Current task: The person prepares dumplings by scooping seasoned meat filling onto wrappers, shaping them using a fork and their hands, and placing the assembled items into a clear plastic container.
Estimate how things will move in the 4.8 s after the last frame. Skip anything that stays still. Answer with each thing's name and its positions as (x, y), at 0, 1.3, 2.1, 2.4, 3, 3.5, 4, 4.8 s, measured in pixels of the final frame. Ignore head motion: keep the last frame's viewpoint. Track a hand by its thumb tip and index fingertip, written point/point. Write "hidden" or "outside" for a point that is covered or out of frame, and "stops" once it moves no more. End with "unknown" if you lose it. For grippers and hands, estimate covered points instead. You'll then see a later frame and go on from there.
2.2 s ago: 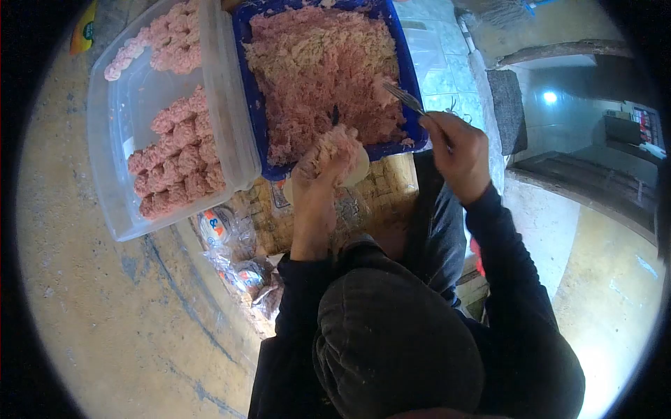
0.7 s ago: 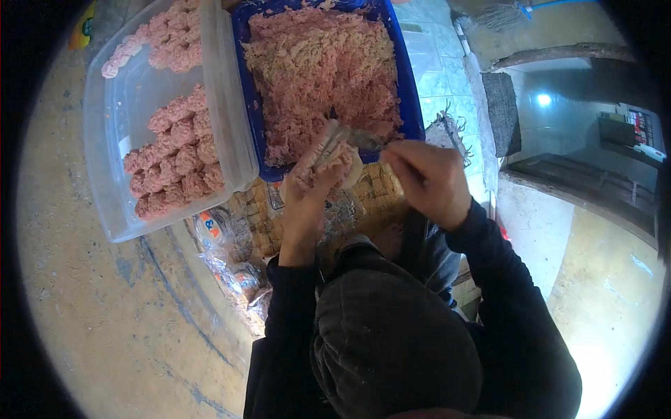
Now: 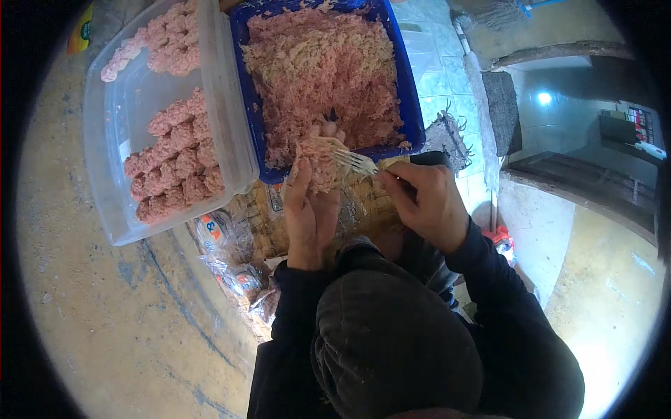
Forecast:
metal fork: (369, 168) (387, 170) (344, 186) (364, 180) (372, 177) (353, 191) (365, 191) (408, 128)
pink meat dumpling in round wrapper: (320, 163) (287, 175) (303, 197) (290, 182) (291, 167) (308, 186) (310, 175) (300, 161)
left hand: (303, 157)/(315, 129) (331, 195)/(316, 160) (340, 196)/(335, 134) (333, 173)/(329, 137) (339, 183)/(331, 142) (351, 218)/(349, 145) (341, 170)/(322, 150) (342, 157)/(330, 130)
right hand: (386, 180)/(388, 179) (400, 183)/(400, 183) (371, 187)/(368, 184) (390, 183)/(387, 182) (387, 185)/(388, 181) (370, 201)/(372, 200) (381, 196)/(380, 215) (426, 152)/(417, 140)

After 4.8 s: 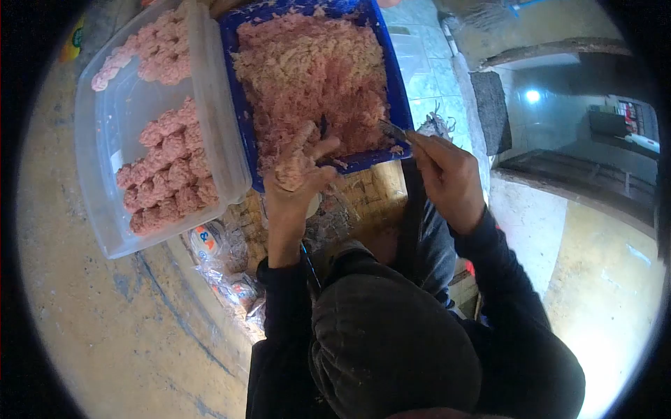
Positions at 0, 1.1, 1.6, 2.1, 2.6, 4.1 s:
metal fork: (399, 133) (362, 178) (348, 182) (349, 188) (352, 189) (424, 166)
pink meat dumpling in round wrapper: (292, 170) (318, 175) (313, 176) (307, 184) (324, 181) (299, 178)
left hand: (335, 165)/(322, 138) (348, 178)/(333, 167) (341, 181)/(326, 170) (347, 177)/(328, 176) (360, 196)/(344, 165) (342, 182)/(326, 178)
right hand: (418, 157)/(409, 145) (375, 191)/(378, 177) (360, 194)/(373, 190) (365, 193)/(381, 196) (372, 192)/(387, 193) (452, 195)/(441, 176)

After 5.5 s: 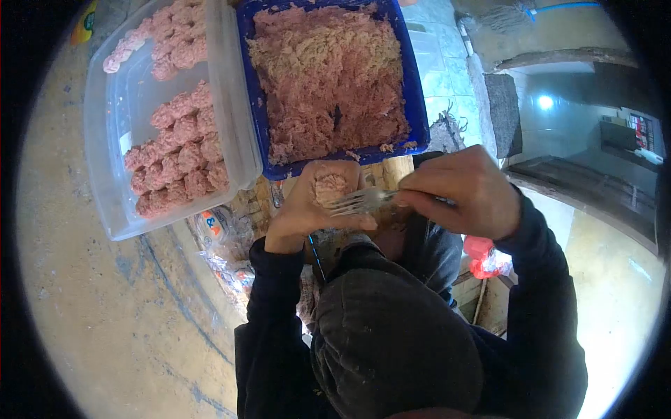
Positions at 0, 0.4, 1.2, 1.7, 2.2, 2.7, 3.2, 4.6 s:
metal fork: (380, 198) (400, 170) (403, 177) (385, 188) (414, 167) (395, 186) (397, 114) (421, 123)
pink meat dumpling in round wrapper: (330, 188) (344, 170) (328, 174) (319, 189) (106, 187) (145, 128) stops
left hand: (368, 224)/(357, 190) (386, 194)/(375, 151) (368, 187)/(352, 163) (364, 202)/(347, 184) (132, 210)/(110, 144) (132, 149)/(152, 114) (295, 286)/(290, 277) (296, 287)/(302, 275)
right hand: (411, 199)/(412, 190) (421, 185)/(424, 176) (432, 189)/(434, 180) (412, 204)/(417, 200) (428, 184)/(432, 182) (413, 202)/(412, 193) (411, 112)/(414, 117) (287, 290)/(278, 283)

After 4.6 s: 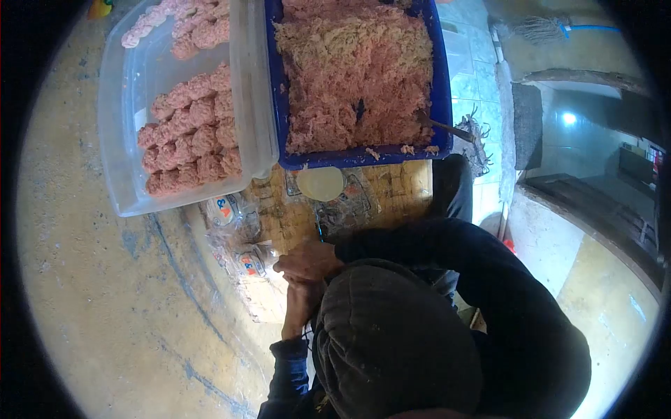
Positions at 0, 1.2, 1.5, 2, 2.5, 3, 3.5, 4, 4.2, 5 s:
metal fork: (445, 127) (445, 127) (445, 127) (445, 127) (445, 127) (445, 127) (445, 127) (445, 127) (429, 122) (316, 136)
pink meat dumpling in round wrapper: (321, 182) (321, 182) (321, 182) (321, 182) (321, 182) (321, 182) (321, 182) (329, 183) (327, 181) (302, 216)
checkered cloth rag: (302, 283) (279, 274) (289, 268) (294, 263) (289, 271) (289, 277) (288, 280) (263, 303) stops
left hand: (300, 277)/(307, 265) (289, 302)/(285, 286) (286, 302)/(288, 301) (289, 300)/(281, 274) (290, 280)/(276, 261) (285, 303)/(278, 272) (268, 302)/(256, 279) (337, 197)/(337, 181) (334, 196)/(335, 185) (281, 211)/(293, 199)
right hand: (291, 279)/(282, 271) (290, 295)/(257, 290) (285, 275)/(275, 271) (289, 266)/(281, 255) (288, 280)/(283, 277) (299, 292)/(290, 286) (381, 249)/(376, 248) (479, 130)/(479, 121) (440, 132)/(445, 131) (321, 137)/(333, 130)

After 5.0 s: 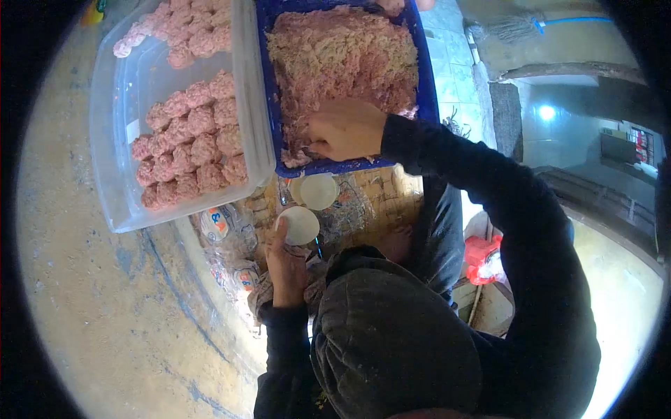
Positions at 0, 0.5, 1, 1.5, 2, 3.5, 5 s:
metal fork: (308, 145) (317, 133) (345, 163) (349, 189) (340, 194) (362, 179) (365, 184)
pink meat dumpling in round wrapper: (298, 225) (297, 228) (321, 174) (309, 180) (301, 174) (315, 176) (332, 198)
left hand: (280, 220)/(290, 208) (282, 229)/(291, 218) (286, 179)/(316, 151) (284, 178)/(307, 155) (279, 180)/(291, 156) (299, 177)/(314, 142) (380, 218)/(381, 179)
right hand: (317, 143)/(328, 137) (327, 142)/(337, 135) (370, 201)/(347, 166) (383, 206)/(372, 191) (366, 209)/(366, 206) (397, 186)/(401, 185) (390, 190)/(389, 194)

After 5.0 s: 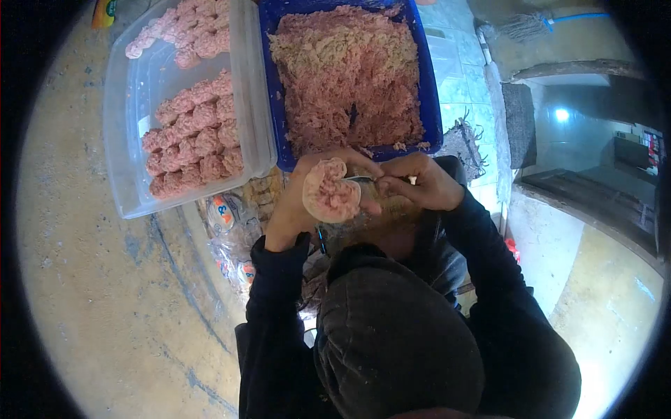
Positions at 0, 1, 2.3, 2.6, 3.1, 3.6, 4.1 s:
metal fork: (366, 179) (354, 170) (400, 164) (382, 184) (424, 133) (463, 148) (378, 163)
pink meat dumpling in round wrapper: (331, 192) (320, 175) (303, 161) (330, 167) (345, 144) (333, 142) (333, 156)
left hand: (372, 209)/(373, 170) (386, 182)/(351, 159) (349, 163)/(334, 154) (363, 148)/(345, 148) (368, 139)/(344, 127) (366, 154)/(352, 117) (360, 151)/(344, 149)
right hand: (384, 182)/(385, 187) (379, 192)/(377, 191) (426, 175)/(426, 178) (402, 190)/(402, 202) (438, 160)/(428, 170) (485, 173)/(479, 157) (404, 173)/(415, 169)

